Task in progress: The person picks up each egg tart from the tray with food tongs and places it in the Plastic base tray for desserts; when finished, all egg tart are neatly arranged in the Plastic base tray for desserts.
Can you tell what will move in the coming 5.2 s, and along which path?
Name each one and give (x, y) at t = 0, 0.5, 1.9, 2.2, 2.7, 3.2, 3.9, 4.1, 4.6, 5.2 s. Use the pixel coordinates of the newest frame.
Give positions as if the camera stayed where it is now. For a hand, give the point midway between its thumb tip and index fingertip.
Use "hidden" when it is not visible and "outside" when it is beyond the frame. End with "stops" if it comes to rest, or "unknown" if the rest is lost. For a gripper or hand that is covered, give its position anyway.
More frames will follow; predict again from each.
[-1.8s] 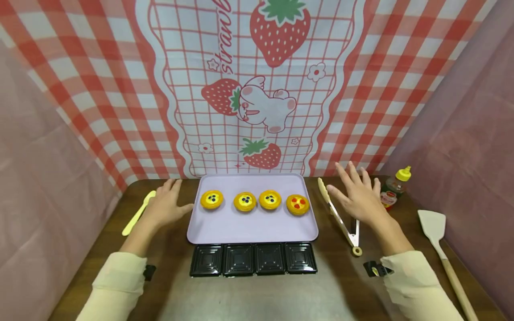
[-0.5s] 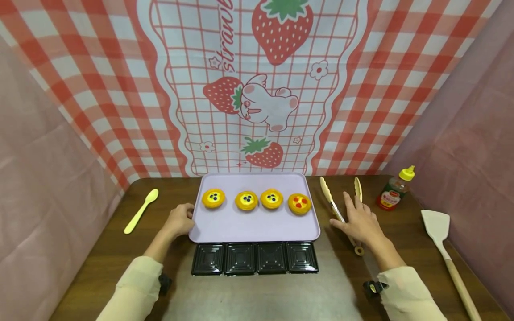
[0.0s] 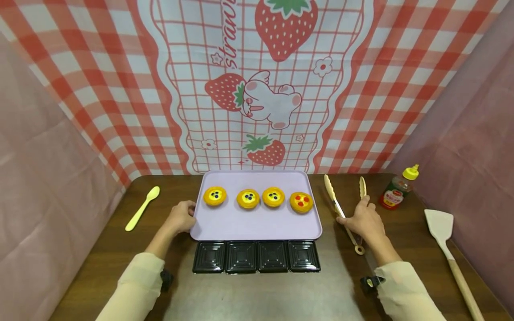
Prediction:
metal food tongs with cream tips: (351, 213) (348, 211) (362, 189) (363, 189) (349, 195) (341, 202) (335, 205) stops
right hand: (352, 208) (349, 209) (363, 184) (360, 184) (349, 197) (340, 204) (333, 208) stops

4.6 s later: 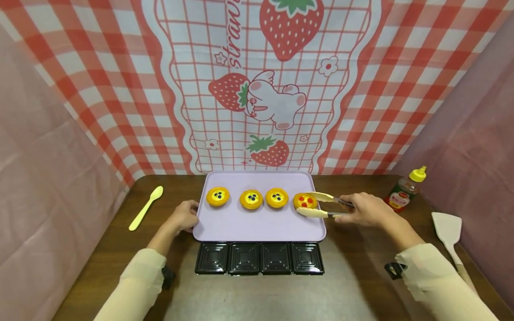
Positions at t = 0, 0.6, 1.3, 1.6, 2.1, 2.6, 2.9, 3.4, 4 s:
metal food tongs with cream tips: (338, 208) (340, 207) (348, 229) (349, 242) (348, 251) (346, 252) (346, 251) (347, 251) (348, 238)
egg tart with red berries: (305, 202) (305, 201) (309, 225) (308, 240) (309, 250) stops
right hand: (336, 211) (339, 209) (350, 232) (350, 244) (350, 254) (347, 254) (347, 253) (349, 253) (350, 239)

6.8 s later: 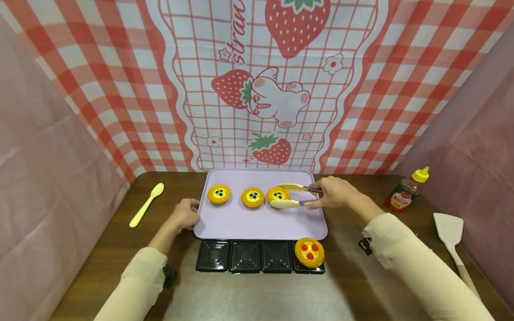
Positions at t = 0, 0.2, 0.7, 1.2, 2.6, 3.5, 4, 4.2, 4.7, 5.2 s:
metal food tongs with cream tips: (308, 196) (308, 196) (311, 195) (316, 197) (321, 239) (315, 245) (316, 246) (315, 246) (314, 237) (303, 200)
egg tart with blueberries: (278, 196) (278, 196) (280, 195) (285, 197) (283, 242) (279, 251) stops
right hand: (308, 199) (308, 198) (310, 197) (317, 199) (323, 239) (315, 247) (317, 247) (317, 248) (314, 238) (303, 202)

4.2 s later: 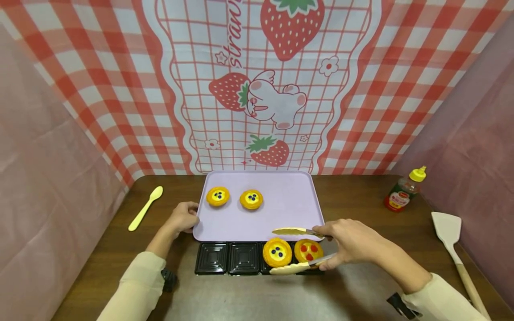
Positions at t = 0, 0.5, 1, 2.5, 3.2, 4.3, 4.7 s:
metal food tongs with cream tips: (314, 247) (312, 238) (301, 201) (279, 195) (279, 194) (277, 214) (276, 229)
egg tart with blueberries: (251, 199) (251, 199) (251, 199) (251, 199) (250, 197) (243, 222) (242, 242)
right hand: (315, 249) (312, 239) (301, 203) (279, 199) (278, 198) (278, 215) (277, 231)

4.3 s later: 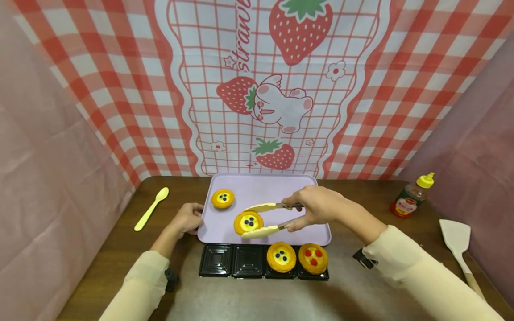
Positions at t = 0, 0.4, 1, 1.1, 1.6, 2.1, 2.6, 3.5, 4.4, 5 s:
metal food tongs with cream tips: (282, 217) (281, 232) (275, 243) (276, 244) (276, 244) (277, 246) (276, 241) (264, 198) (250, 196) (250, 196)
egg tart with blueberries: (248, 224) (247, 245) (245, 257) stops
right hand: (283, 218) (282, 234) (279, 245) (279, 246) (278, 245) (279, 245) (280, 241) (264, 200) (251, 198) (251, 199)

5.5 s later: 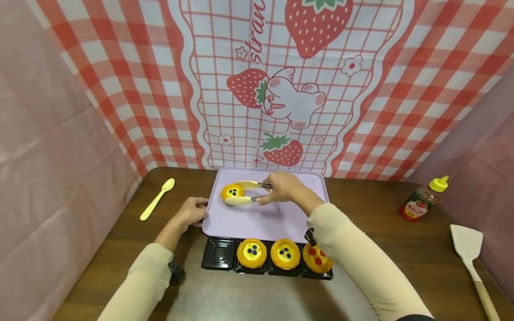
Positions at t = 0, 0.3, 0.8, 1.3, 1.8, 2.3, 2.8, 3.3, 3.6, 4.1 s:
metal food tongs with cream tips: (260, 192) (263, 191) (267, 205) (257, 222) (253, 238) (253, 238) (252, 240) (275, 224) (329, 203) (374, 219)
egg tart with blueberries: (233, 193) (234, 192) (234, 207) (223, 228) (216, 249) stops
right hand: (260, 195) (263, 195) (266, 207) (258, 225) (253, 240) (253, 241) (253, 241) (275, 225) (325, 208) (371, 219)

